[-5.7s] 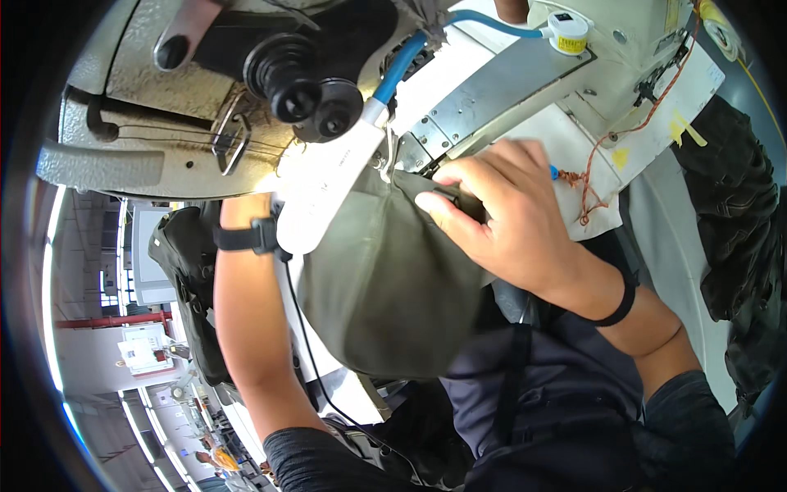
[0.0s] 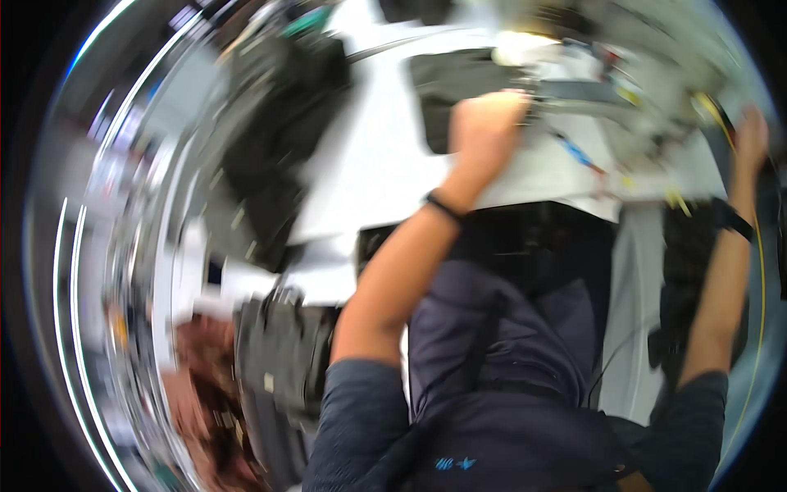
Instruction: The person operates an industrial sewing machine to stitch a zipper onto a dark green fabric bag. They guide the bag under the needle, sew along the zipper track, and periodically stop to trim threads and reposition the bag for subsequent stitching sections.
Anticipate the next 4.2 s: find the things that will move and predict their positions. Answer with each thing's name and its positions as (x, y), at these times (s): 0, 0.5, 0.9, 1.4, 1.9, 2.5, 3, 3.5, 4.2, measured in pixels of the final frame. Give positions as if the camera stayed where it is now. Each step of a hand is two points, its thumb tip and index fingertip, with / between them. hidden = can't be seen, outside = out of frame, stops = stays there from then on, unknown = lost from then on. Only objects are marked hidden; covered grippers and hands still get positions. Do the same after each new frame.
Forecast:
dark green fabric bag: (453, 89) (475, 110) (469, 105) (487, 104) (479, 115) (477, 111) (465, 107) (470, 106) (474, 104)
left hand: (514, 119)/(522, 107) (515, 138)/(524, 110) (516, 137)/(520, 107) (501, 142)/(511, 120) (513, 177)/(513, 117) (517, 153)/(512, 113) (520, 125)/(507, 111) (524, 117)/(513, 115) (517, 114)/(512, 115)
right hand: (751, 118)/(747, 108) (548, 98)/(561, 101) (545, 98)/(559, 94) (524, 156)/(518, 140) (531, 145)/(518, 130) (531, 138)/(519, 128) (529, 130)/(521, 132) (533, 130)/(526, 134) (535, 127)/(532, 144)

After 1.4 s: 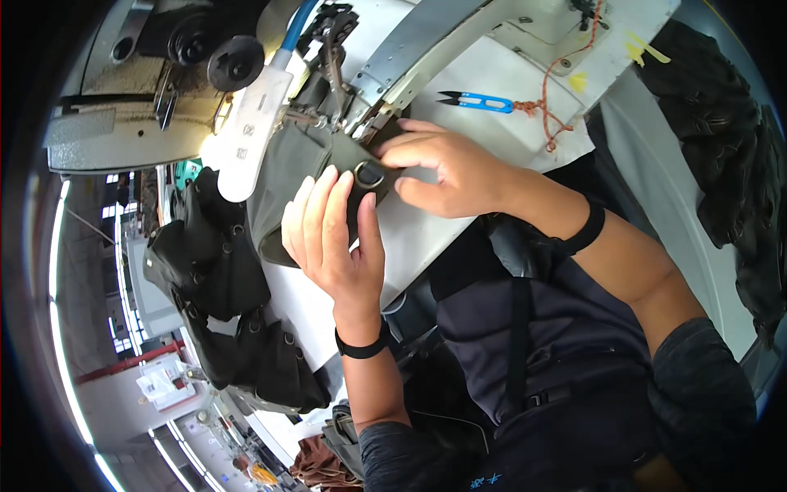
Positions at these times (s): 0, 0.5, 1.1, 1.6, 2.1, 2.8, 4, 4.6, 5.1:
dark green fabric bag: (307, 178) (306, 212) (301, 207) (294, 207) (294, 205) (293, 201) (297, 185) (307, 185) (308, 187)
left hand: (363, 195)/(342, 173) (410, 219)/(341, 168) (387, 196)/(332, 169) (362, 157)/(335, 156) (356, 146)/(343, 155) (344, 153)/(343, 156) (353, 182)/(337, 159) (376, 186)/(356, 154) (372, 195)/(360, 159)
right hand: (402, 181)/(381, 168) (385, 185)/(363, 170) (382, 168)/(364, 163) (376, 153)/(375, 156) (377, 155)/(379, 159) (373, 153)/(393, 168) (388, 157)/(387, 156) (374, 153)/(367, 154) (373, 156)/(379, 171)

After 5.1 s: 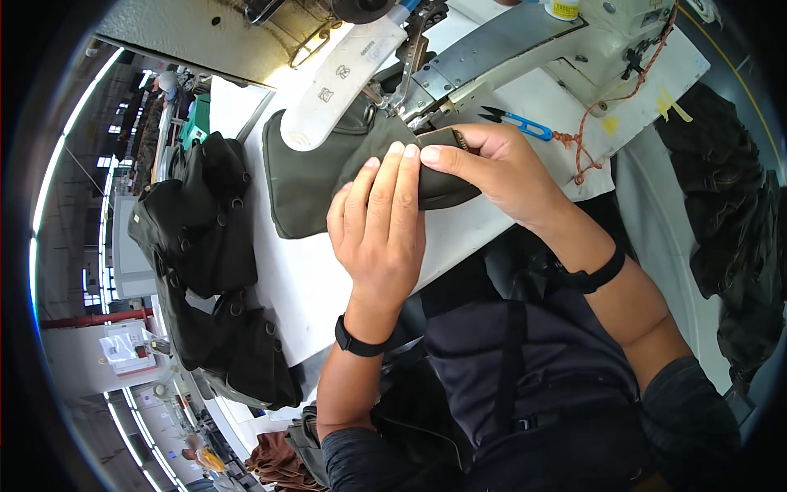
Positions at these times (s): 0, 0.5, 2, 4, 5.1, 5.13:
dark green fabric bag: (344, 166) (332, 169) (332, 158) (312, 146) (332, 149) (332, 149)
left hand: (405, 190)/(409, 150) (408, 202)/(404, 137) (398, 181)/(402, 131) (399, 186)/(400, 132) (443, 193)/(385, 130) (441, 190)/(380, 126)
right hand: (424, 149)/(423, 167) (430, 134)/(428, 157) (424, 94)/(426, 82) (419, 88)/(427, 81) (417, 88)/(426, 88) (418, 89)/(427, 90)

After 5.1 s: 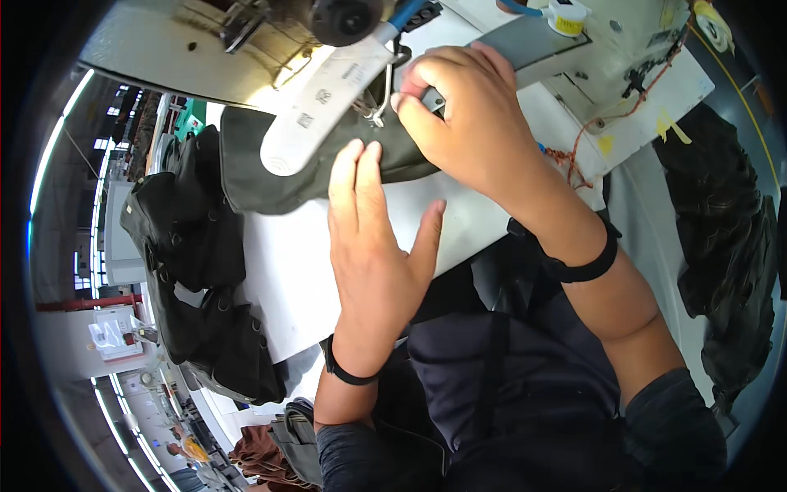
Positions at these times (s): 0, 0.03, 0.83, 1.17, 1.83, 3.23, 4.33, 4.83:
dark green fabric bag: (322, 162) (322, 162) (378, 127) (376, 122) (376, 110) (382, 114) (383, 90) (381, 94)
left hand: (430, 210)/(376, 147) (429, 207)/(370, 143) (387, 168)/(368, 131) (381, 157)/(373, 133) (387, 169)/(387, 156) (395, 165)/(386, 146) (375, 146)/(370, 137) (384, 151)/(375, 138)
right hand: (410, 105)/(419, 104) (411, 105)/(420, 106) (395, 97)/(411, 96) (389, 105)/(411, 103) (417, 160)/(396, 168) (406, 159)/(400, 162) (394, 157)/(392, 167) (403, 161)/(399, 172)

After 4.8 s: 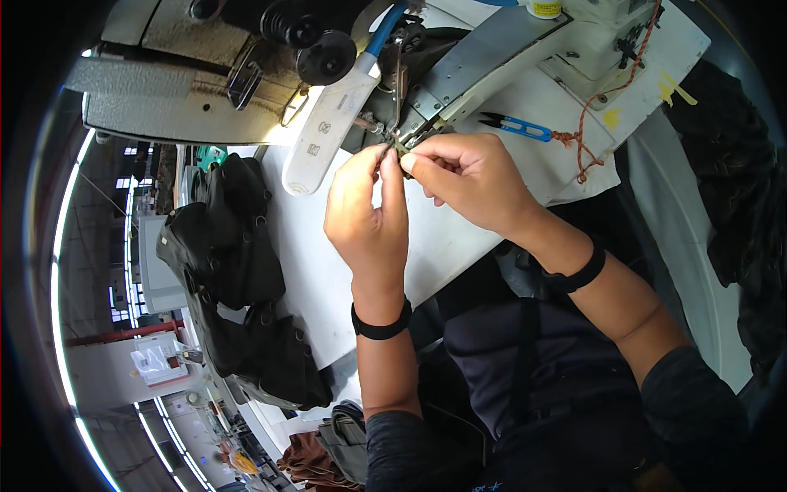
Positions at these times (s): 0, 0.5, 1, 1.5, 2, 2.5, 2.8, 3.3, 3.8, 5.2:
dark green fabric bag: (381, 105) (379, 106) (378, 111) (379, 119) (384, 121) (383, 123) (382, 119) (383, 118) (394, 109) (395, 102)
left hand: (394, 157)/(383, 147) (390, 159)/(383, 148) (393, 176)/(389, 163) (400, 175)/(398, 161) (412, 181)/(403, 161) (418, 173)/(398, 157) (403, 173)/(394, 160) (398, 165)/(392, 154) (395, 161)/(387, 150) (384, 160)/(388, 148)
right hand: (413, 164)/(411, 174) (411, 165)/(408, 174) (412, 167)/(403, 176) (416, 167)/(411, 181) (429, 162)/(421, 186) (415, 150)/(413, 168) (409, 154)/(407, 168) (406, 144)/(402, 162) (416, 159)/(396, 171) (456, 177)/(433, 186)

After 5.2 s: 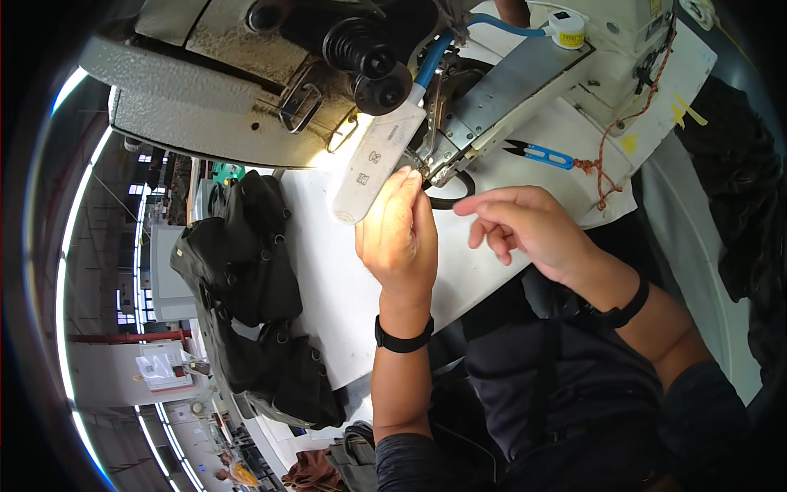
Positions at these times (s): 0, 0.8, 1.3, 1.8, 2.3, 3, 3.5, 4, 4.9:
dark green fabric bag: (424, 129) (419, 136) (403, 150) (343, 172) (334, 207) (335, 242) (364, 302) (388, 323) (437, 287)
left hand: (412, 187)/(417, 175) (411, 181)/(413, 171) (408, 199)/(384, 144) (325, 201)/(336, 172) (320, 249)/(315, 231) (292, 283)/(286, 276) (256, 201)/(257, 203) (277, 230)/(278, 233) (398, 183)/(394, 165)
right hand: (482, 205)/(458, 214) (505, 216)/(490, 213) (499, 204)/(491, 178) (453, 133)/(447, 138) (431, 138)/(442, 164) (462, 183)/(451, 178) (449, 164)/(430, 225) (468, 233)/(424, 247) (450, 182)/(458, 209)

